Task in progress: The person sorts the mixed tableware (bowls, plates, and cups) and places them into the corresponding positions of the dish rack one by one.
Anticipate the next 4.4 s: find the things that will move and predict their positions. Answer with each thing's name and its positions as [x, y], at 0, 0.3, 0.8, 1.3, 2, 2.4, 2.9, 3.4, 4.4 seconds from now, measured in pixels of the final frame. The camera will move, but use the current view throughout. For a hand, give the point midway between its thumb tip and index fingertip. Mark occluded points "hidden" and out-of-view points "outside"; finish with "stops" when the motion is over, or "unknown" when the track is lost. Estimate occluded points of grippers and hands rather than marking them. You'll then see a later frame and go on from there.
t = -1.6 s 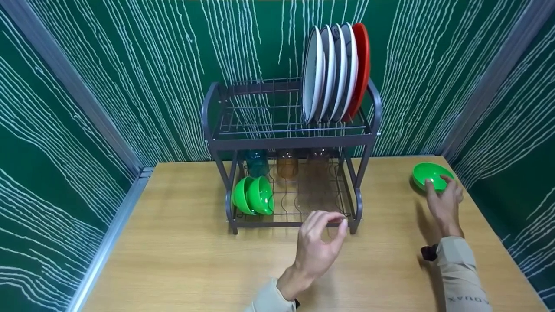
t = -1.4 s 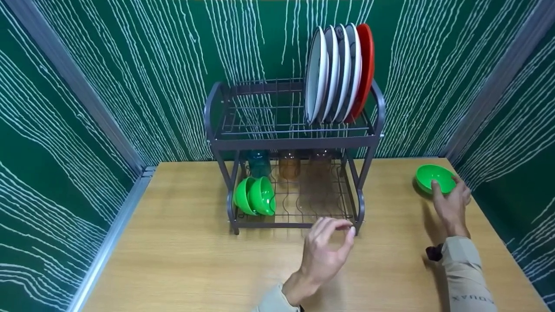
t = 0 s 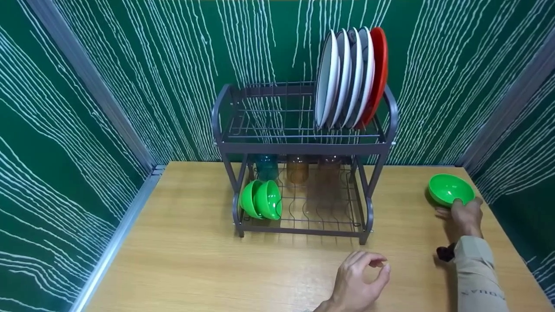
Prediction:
green plastic bowl: [451, 190] [450, 191] [449, 191] [446, 189] [439, 194] [436, 201] [431, 208] [423, 215] [411, 220]
left hand: [398, 262] [399, 261] [399, 254] [400, 238] [403, 214] [411, 208] [413, 199] [417, 192] [415, 200]
right hand: [481, 197] [478, 200] [474, 196] [477, 193] [468, 193] [464, 199] [458, 203] [451, 208] [439, 210]

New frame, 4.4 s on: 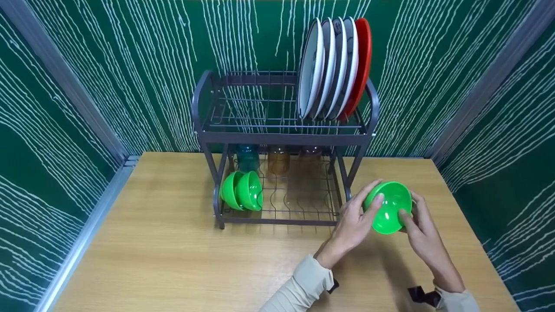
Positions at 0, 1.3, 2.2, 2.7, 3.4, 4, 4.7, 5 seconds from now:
green plastic bowl: [388, 207] [352, 209] [313, 206] [292, 198] [276, 188] stops
left hand: [391, 189] [359, 196] [323, 197] [306, 194] [294, 184] stops
right hand: [412, 198] [393, 192] [380, 178] [369, 176] [357, 177] stops

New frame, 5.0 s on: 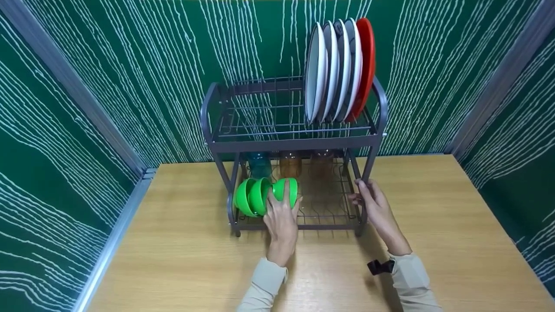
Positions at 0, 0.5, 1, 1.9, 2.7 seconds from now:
left hand: [306, 188] [301, 185] [295, 186] stops

